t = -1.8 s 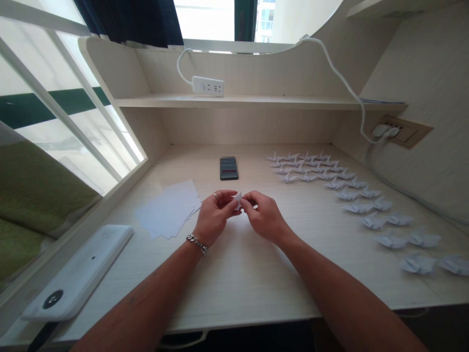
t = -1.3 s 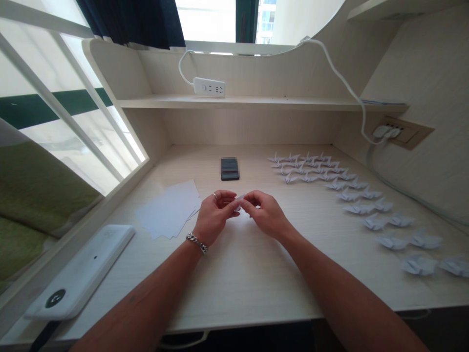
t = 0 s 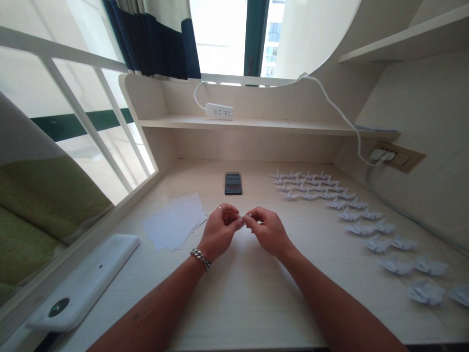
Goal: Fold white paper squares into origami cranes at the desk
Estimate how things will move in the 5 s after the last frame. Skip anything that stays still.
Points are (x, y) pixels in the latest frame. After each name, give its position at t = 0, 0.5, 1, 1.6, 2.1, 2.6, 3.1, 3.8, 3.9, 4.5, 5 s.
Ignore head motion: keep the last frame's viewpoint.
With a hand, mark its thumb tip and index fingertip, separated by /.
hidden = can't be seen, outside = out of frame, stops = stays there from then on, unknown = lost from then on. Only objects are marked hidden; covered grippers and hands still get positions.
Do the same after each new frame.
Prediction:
left hand: (246, 220)/(238, 214) (244, 215)/(237, 217) (248, 218)/(242, 218) (243, 211)/(239, 217) (242, 213)/(239, 218) (244, 220)/(242, 226) (246, 216)/(242, 226) (247, 215)/(243, 228) (246, 214)/(243, 225) (243, 210)/(242, 221) (240, 208)/(236, 217)
right hand: (245, 217)/(244, 221) (246, 212)/(244, 215) (245, 214)/(244, 217) (247, 213)/(246, 216) (248, 211)/(249, 215) (248, 223)/(248, 230) (246, 217)/(251, 226) (246, 219)/(249, 228) (248, 216)/(250, 225) (253, 210)/(253, 220) (255, 206)/(254, 217)

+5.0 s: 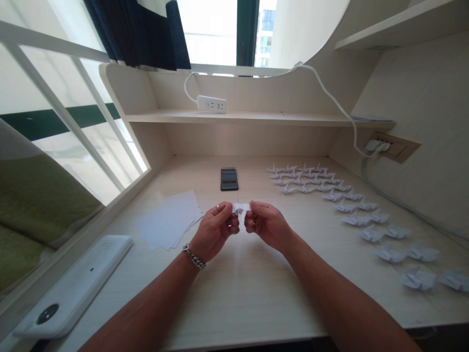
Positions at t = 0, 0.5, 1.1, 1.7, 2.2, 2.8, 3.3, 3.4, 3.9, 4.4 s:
white origami crane: (240, 208) (243, 210) (245, 211) (249, 206) (242, 212) (243, 213) (236, 204) (238, 204) (246, 202) (275, 198)
left hand: (234, 204)/(231, 214) (239, 207)/(235, 218) (243, 210)/(238, 224) (228, 201)/(226, 214) (237, 206)/(231, 214) (239, 207)/(232, 221) (233, 204)/(231, 216) (235, 207)/(233, 217) (241, 212)/(238, 221) (244, 221)/(240, 231)
right hand: (250, 202)/(249, 213) (257, 197)/(260, 217) (249, 203)/(253, 219) (253, 201)/(258, 210) (247, 206)/(251, 217) (247, 206)/(253, 219) (244, 208)/(247, 210) (239, 213)/(242, 211) (251, 204)/(252, 207) (278, 198)/(277, 201)

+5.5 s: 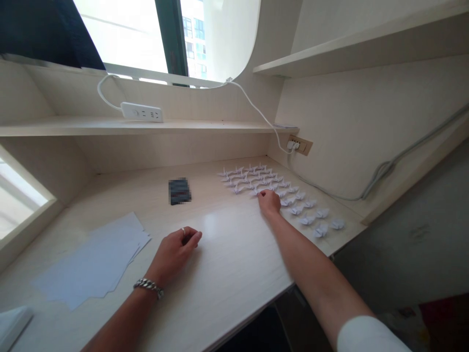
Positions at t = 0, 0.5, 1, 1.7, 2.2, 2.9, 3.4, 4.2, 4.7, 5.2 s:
white paper square: (101, 259) (101, 259) (101, 259) (101, 259) (101, 259) (103, 270) (103, 269) (111, 287) (124, 264) (194, 235)
white paper square: hidden hidden hidden hidden hidden hidden (117, 263) (127, 283) (125, 277) (118, 267)
left hand: (202, 233)/(199, 243) (202, 233)/(199, 243) (203, 233)/(199, 242) (186, 246)/(185, 247) (89, 279)/(78, 273) (95, 281)/(88, 273) (92, 280)/(87, 272) (115, 266)/(116, 267) (99, 283)/(101, 277) (76, 281)/(85, 270)
right hand: (259, 194)/(259, 195) (260, 194)/(259, 195) (259, 196)/(260, 195) (222, 218)/(226, 225) (223, 224)/(228, 229) (223, 225)/(228, 230) (223, 225)/(228, 230) (135, 249)/(140, 243) (159, 227)/(163, 228) (201, 219)/(205, 219)

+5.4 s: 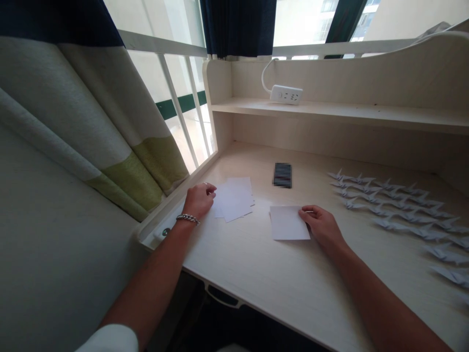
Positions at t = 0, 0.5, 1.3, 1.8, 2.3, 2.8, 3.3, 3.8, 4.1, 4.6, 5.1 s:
white paper square: (289, 222) (293, 229) (305, 241) (312, 240) (308, 252) (308, 243) (301, 237) stops
left hand: (216, 195)/(218, 191) (263, 248)/(270, 221) (276, 236)/(282, 236) (293, 260)/(301, 242) (285, 258)/(297, 261) (291, 241)/(286, 248) (285, 236)/(278, 226) (283, 235)/(275, 230) stops
right hand: (298, 211)/(299, 211) (309, 225)/(312, 225) (321, 243)/(321, 228) (318, 259)/(316, 244) (320, 272)/(308, 265) (315, 251)/(311, 253) (313, 245)/(316, 242) (311, 245)/(319, 250) stops

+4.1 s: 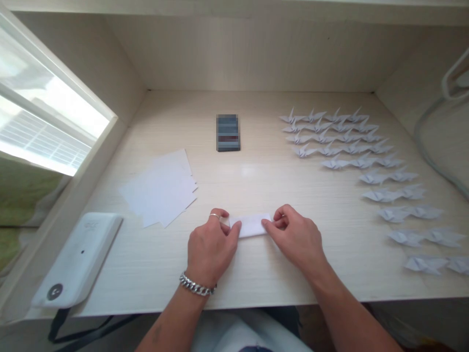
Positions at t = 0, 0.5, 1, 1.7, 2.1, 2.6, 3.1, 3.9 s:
left hand: (236, 223)/(227, 218) (237, 222)/(227, 218) (237, 222)/(228, 219) (237, 223)/(228, 219) (237, 222)/(228, 220) (236, 223)/(229, 228) stops

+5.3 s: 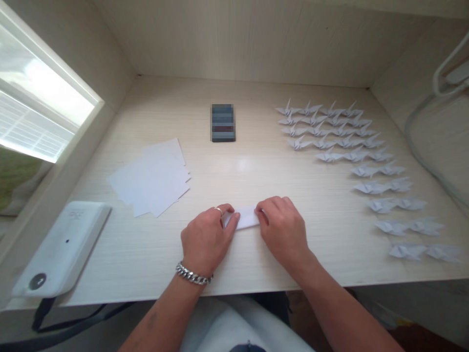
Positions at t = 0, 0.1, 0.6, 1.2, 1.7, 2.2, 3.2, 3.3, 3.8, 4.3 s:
white paper square: (246, 218) (242, 219) (244, 218) (244, 217) (246, 215) (246, 216) (244, 221) (245, 220) (252, 223) (260, 228)
left hand: (235, 215)/(230, 213) (235, 214)/(231, 212) (216, 216)/(215, 214) (225, 218)/(221, 215) (238, 249)/(246, 228) (249, 255)/(251, 230) (227, 262)/(237, 238) (234, 259)/(242, 234) (239, 246)/(244, 232) (246, 236)/(245, 237)
right hand: (259, 211)/(257, 215) (249, 224)/(242, 223) (238, 243)/(233, 225) (238, 243)/(234, 225) (239, 244)/(231, 229) (262, 248)/(259, 223) (236, 260)/(238, 232) (240, 259)/(240, 231) (269, 248)/(265, 227) (258, 232)/(252, 224)

